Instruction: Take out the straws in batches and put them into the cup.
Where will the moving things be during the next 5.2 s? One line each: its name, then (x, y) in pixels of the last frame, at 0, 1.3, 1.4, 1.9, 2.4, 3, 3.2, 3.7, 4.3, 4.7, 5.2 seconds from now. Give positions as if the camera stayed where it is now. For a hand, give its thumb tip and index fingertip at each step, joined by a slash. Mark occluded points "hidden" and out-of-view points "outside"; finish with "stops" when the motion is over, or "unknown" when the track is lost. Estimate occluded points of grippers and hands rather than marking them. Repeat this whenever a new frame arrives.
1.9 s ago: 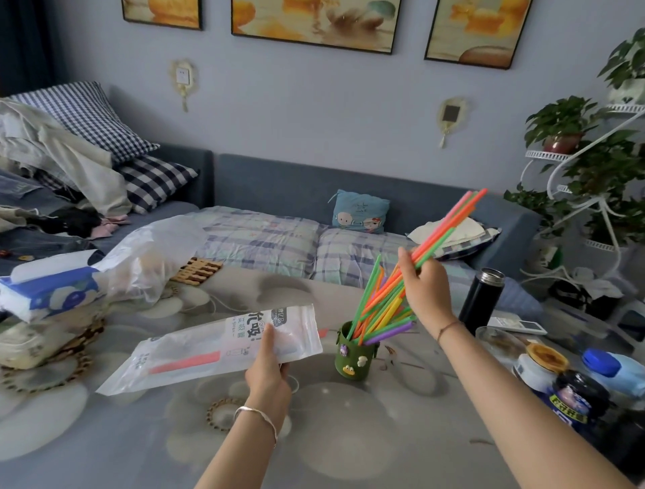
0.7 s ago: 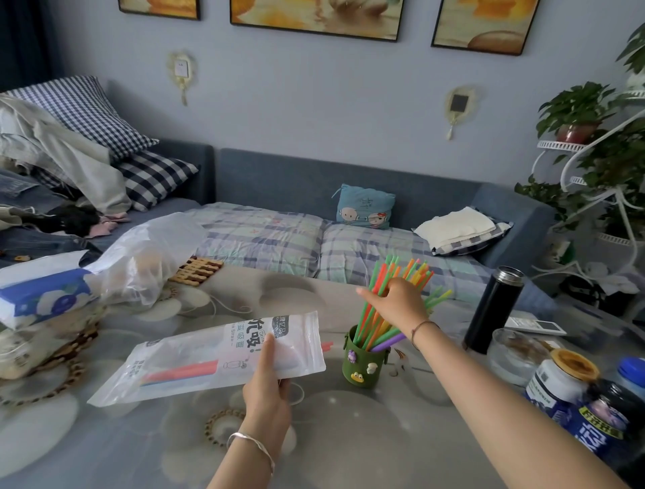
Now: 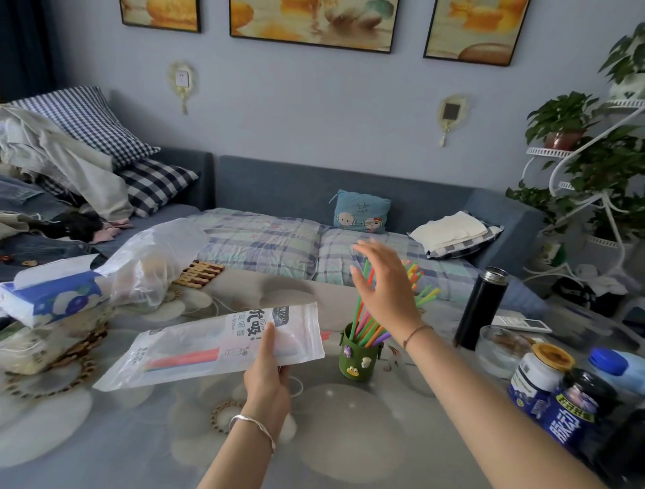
white plastic straw wrapper: (216, 346) (178, 334) (191, 335) (215, 342) (218, 351) (223, 347) (217, 348) (213, 351) (208, 349) (208, 347) (246, 282)
bunch of pink straws: (216, 355) (345, 326) (358, 328) (378, 315) (409, 290) (391, 286) (375, 296) (367, 302) (365, 308) hidden hidden
bunch of blue and yellow straws: hidden hidden hidden hidden (195, 367) (203, 361) (198, 363) (194, 365) (189, 363) (188, 362) (216, 269)
left hand: (277, 322)/(274, 331) (258, 314)/(256, 321) (269, 315)/(268, 323) (283, 325)/(281, 333) (283, 335)/(282, 347) (285, 332)/(284, 343) (280, 333)/(278, 341) (275, 335)/(274, 342) (271, 332)/(266, 335) (273, 329)/(267, 332) (298, 320)/(288, 317)
right hand: (353, 266)/(355, 245) (373, 304)/(372, 320) (349, 308)/(348, 327) (364, 293)/(364, 315) (413, 263)/(406, 290) (381, 272)/(393, 303) (363, 287)/(381, 311) (355, 287)/(365, 307) (365, 269)/(366, 271) (370, 268)/(377, 259) (337, 350)/(315, 348)

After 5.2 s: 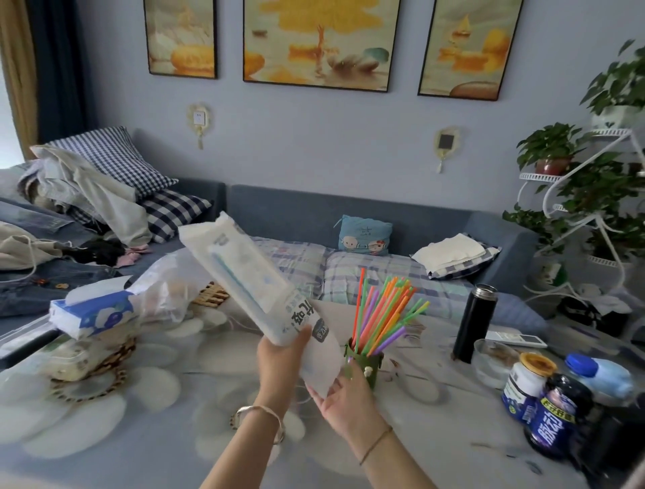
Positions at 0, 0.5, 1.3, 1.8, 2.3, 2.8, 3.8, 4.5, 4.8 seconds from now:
white plastic straw wrapper: (264, 295) (288, 267) (231, 279) (238, 324) (249, 341) (254, 359) (262, 353) (257, 355) (253, 363)
bunch of blue and yellow straws: (240, 284) (277, 259) (326, 348) (364, 332) (395, 315) (403, 289) (367, 313) (373, 315) (369, 312)
left hand: (307, 326)/(299, 325) (318, 307)/(308, 301) (268, 295)/(262, 295) (277, 319)/(276, 323) (287, 333)/(286, 338) (289, 352)/(289, 361) (297, 349)/(298, 356) (293, 350)/(291, 354) (289, 358)/(287, 360)
right hand: (341, 354)/(322, 353) (329, 361)/(308, 372) (339, 351)/(339, 355) (367, 315)/(351, 328) (378, 301)/(366, 321) (395, 275)/(391, 303) (358, 307)/(371, 303) (346, 324)/(387, 312) (350, 334)/(367, 324)

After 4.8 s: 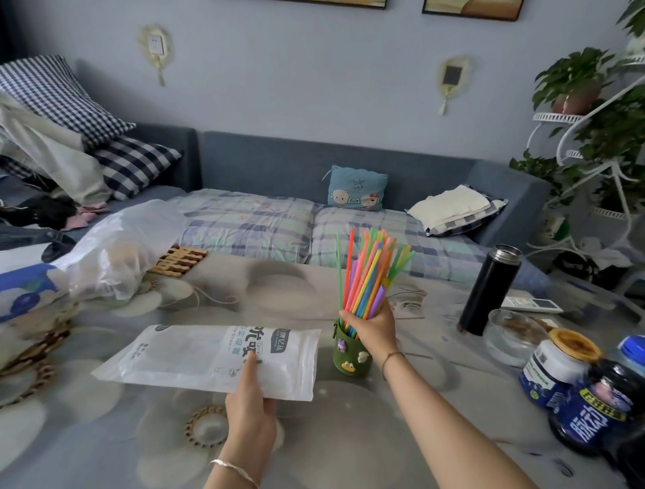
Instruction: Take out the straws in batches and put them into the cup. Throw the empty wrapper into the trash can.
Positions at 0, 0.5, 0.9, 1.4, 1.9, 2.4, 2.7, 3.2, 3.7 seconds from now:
white plastic straw wrapper: (212, 359) (220, 356) (232, 349) (253, 354) outside (221, 387) (186, 385) outside outside
bunch of blue and yellow straws: (366, 288) (365, 293) (387, 303) (387, 303) (387, 303) (387, 303) (387, 303) (387, 303) hidden
left hand: (260, 350)/(260, 349) (262, 350)/(262, 348) (274, 350)/(278, 344) (249, 347)/(198, 355) (267, 387)/(249, 391) (136, 356)/(166, 358) (121, 383)/(137, 392) outside outside
right hand: (340, 313)/(361, 298) (341, 314)/(351, 302) (375, 330)/(402, 313) (381, 341)/(366, 351) (338, 344)/(335, 327) (274, 372)/(262, 391) (251, 362)/(242, 376) outside/(14, 468) outside

